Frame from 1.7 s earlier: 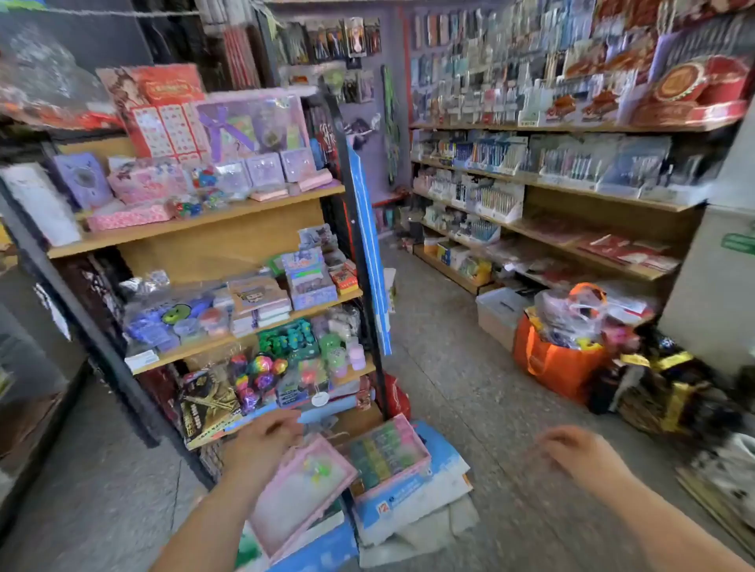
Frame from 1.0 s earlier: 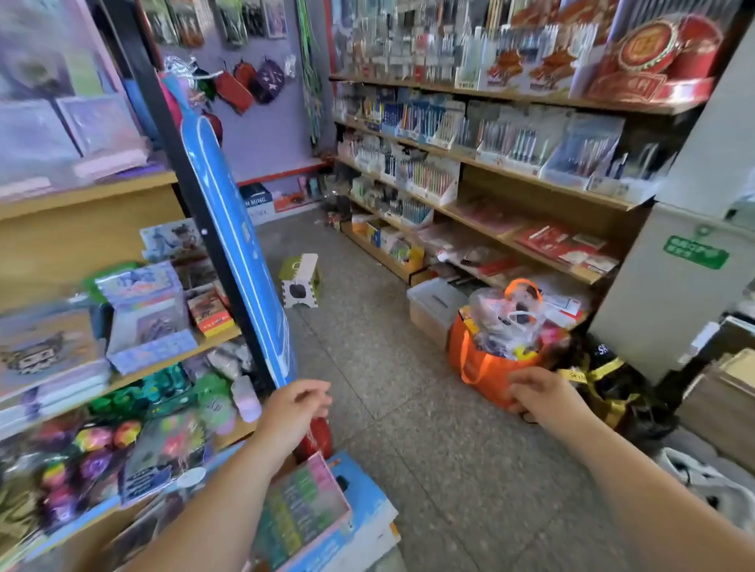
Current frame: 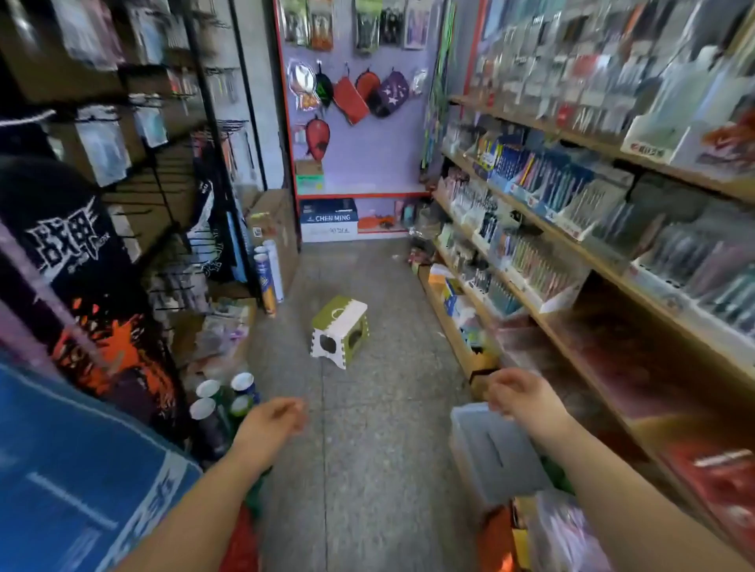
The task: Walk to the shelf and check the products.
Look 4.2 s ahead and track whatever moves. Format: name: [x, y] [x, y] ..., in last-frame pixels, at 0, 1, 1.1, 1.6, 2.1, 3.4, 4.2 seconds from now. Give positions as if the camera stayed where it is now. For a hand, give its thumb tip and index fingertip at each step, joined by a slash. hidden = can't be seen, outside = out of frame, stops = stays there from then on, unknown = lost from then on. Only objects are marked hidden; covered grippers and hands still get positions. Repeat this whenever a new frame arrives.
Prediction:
left hand: [298, 407]/[308, 420] [283, 234]/[288, 232] [269, 236]/[276, 233] [226, 203]/[229, 198] [193, 211]/[200, 201] [246, 277]/[244, 277] [251, 338]/[251, 332]
right hand: [493, 391]/[485, 391] [360, 208]/[356, 207] [344, 205]/[341, 206] [283, 188]/[281, 190] [218, 188]/[219, 183] [210, 259]/[210, 260] [219, 321]/[219, 324]

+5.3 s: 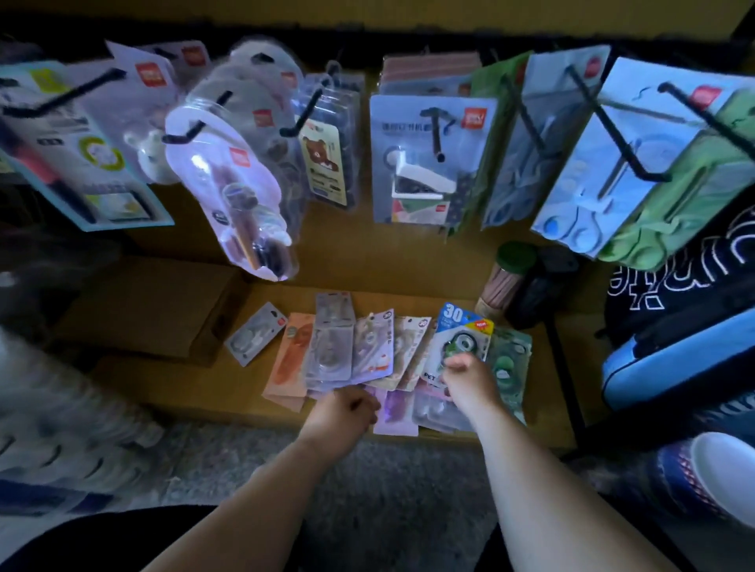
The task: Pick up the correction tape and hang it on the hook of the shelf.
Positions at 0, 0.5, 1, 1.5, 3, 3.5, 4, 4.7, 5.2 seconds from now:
left hand: [366, 401]/[378, 415] [428, 351]/[421, 341] [451, 360]/[431, 340] [451, 359]/[439, 347] outside/[670, 348] unknown
right hand: [445, 367]/[438, 362] [508, 366]/[523, 362] [480, 357]/[508, 346] [487, 356]/[496, 342] outside unknown

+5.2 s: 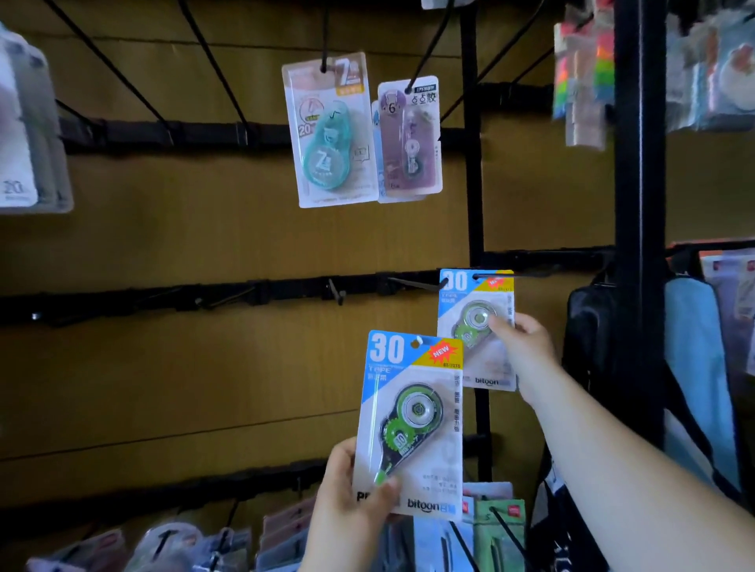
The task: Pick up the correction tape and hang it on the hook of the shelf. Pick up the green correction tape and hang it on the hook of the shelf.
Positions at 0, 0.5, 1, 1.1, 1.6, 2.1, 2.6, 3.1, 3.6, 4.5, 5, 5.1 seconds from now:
blue and white '30' correction tape pack: [477, 327] [521, 303] stops
blue and white '30' correction tape pack: [410, 423] [495, 409] [580, 338] [574, 339] [568, 338] [559, 345] [504, 335] [499, 329] stops
left hand: [401, 475]/[387, 449] [481, 467]/[464, 434] [570, 389]/[553, 316] [561, 389]/[538, 318] [554, 388]/[520, 323] [544, 396]/[511, 329] [503, 376]/[466, 327] [489, 396]/[452, 364] outside outside outside outside
right hand: [486, 314]/[492, 311] [551, 337]/[525, 358] [608, 294]/[584, 302] [601, 293]/[586, 298] [595, 301]/[577, 317] [589, 311]/[575, 321] [538, 308]/[523, 306] [520, 326]/[534, 316] outside outside outside outside

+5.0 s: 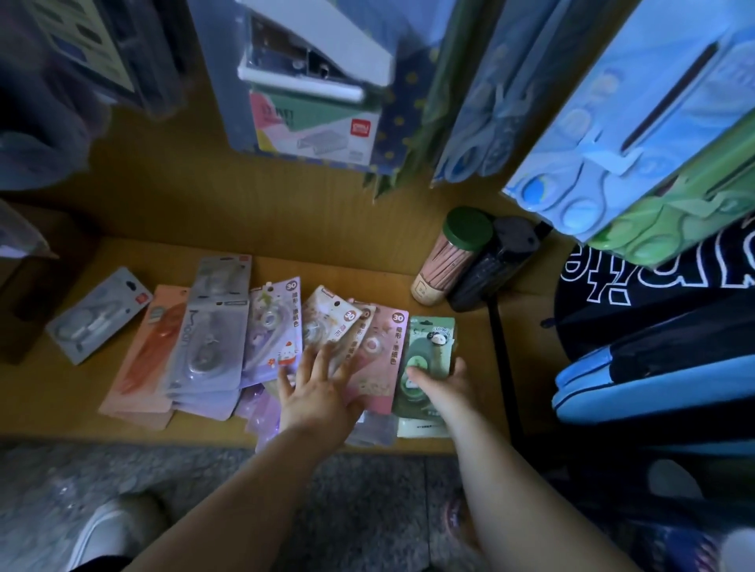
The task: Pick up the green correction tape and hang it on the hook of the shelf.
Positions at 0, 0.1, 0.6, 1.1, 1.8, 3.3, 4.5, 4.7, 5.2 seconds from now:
green correction tape pack with panda face: [425, 367] [422, 366] [444, 368] [470, 386] hidden hidden hidden hidden hidden
left hand: [362, 389]/[350, 337] [362, 390]/[350, 337] [362, 394]/[358, 344] [382, 384]/[354, 333] unknown
right hand: [402, 367]/[438, 361] [402, 367]/[440, 360] [426, 363]/[462, 355] [456, 382]/[473, 359] unknown

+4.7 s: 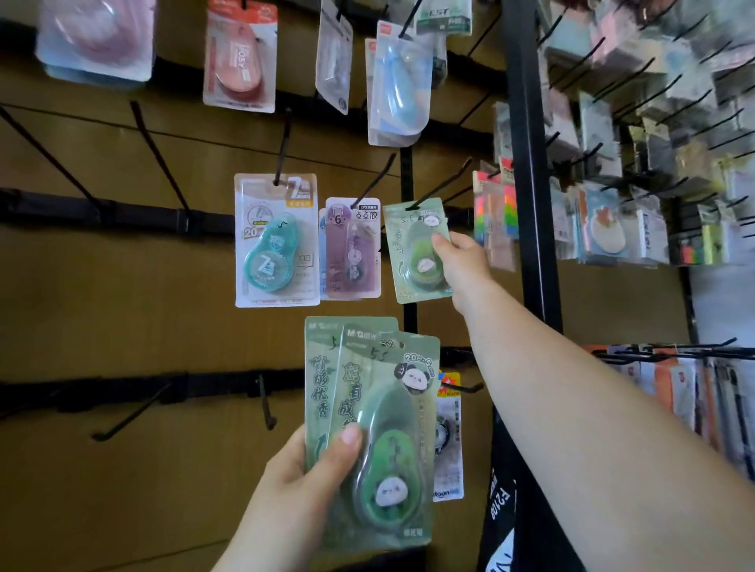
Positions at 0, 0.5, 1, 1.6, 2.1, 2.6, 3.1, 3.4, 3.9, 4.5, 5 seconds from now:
green correction tape pack with panda face: [385, 439] [392, 411] [381, 357] [466, 276] [462, 218] [460, 221] [459, 229] [433, 244] [425, 244] [387, 227] [387, 227]
green correction tape pack with panda and bamboo: [320, 395] [326, 386] [337, 309] [380, 352] [352, 357] [365, 376] [385, 378] [371, 388] [373, 386] [505, 241] [508, 215]
left hand: [371, 422]/[383, 416] [371, 406]/[392, 398] [347, 338]/[400, 347] [332, 366]/[366, 373] [308, 368]/[343, 372] [318, 385]/[350, 386] [332, 386]/[363, 388] [327, 394]/[356, 399] [332, 394]/[368, 405] [471, 274]/[440, 244] [481, 238]/[449, 207]
right hand: [435, 236]/[439, 232] [454, 284]/[445, 277] [406, 391]/[420, 367] [496, 283]/[494, 277] [489, 207]/[478, 209] [486, 215]/[473, 220] [491, 226]/[480, 233] [447, 246]/[444, 248] [434, 269]/[449, 260] [489, 243]/[482, 224] [499, 213]/[508, 179]

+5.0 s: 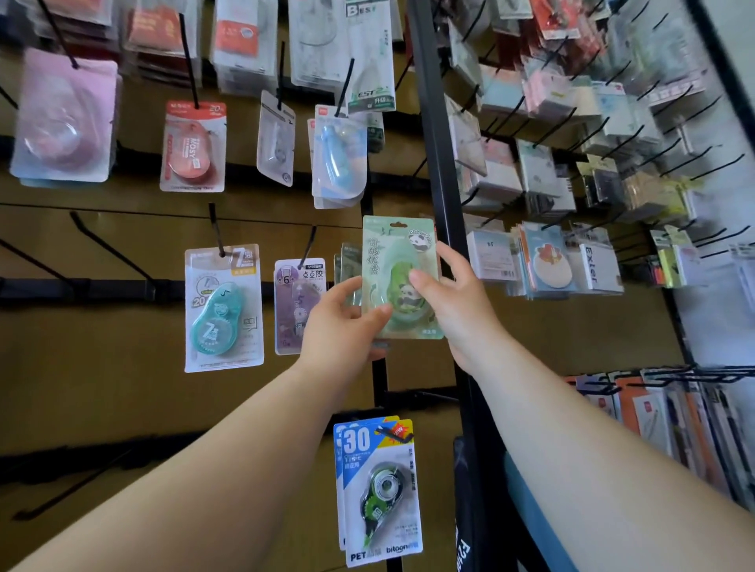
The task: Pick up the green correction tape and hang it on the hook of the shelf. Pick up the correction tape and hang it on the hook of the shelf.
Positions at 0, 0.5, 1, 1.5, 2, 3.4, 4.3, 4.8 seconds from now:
green correction tape pack with panda and bamboo: [401, 277] [392, 278] [373, 298] [363, 304] [293, 500] hidden hidden hidden
left hand: [388, 297]/[366, 268] [378, 305]/[356, 270] [378, 333]/[358, 297] [361, 347]/[336, 321] outside outside outside outside
right hand: [407, 271]/[420, 237] [401, 270]/[415, 238] [382, 287]/[394, 257] [386, 311]/[408, 284] outside outside outside outside

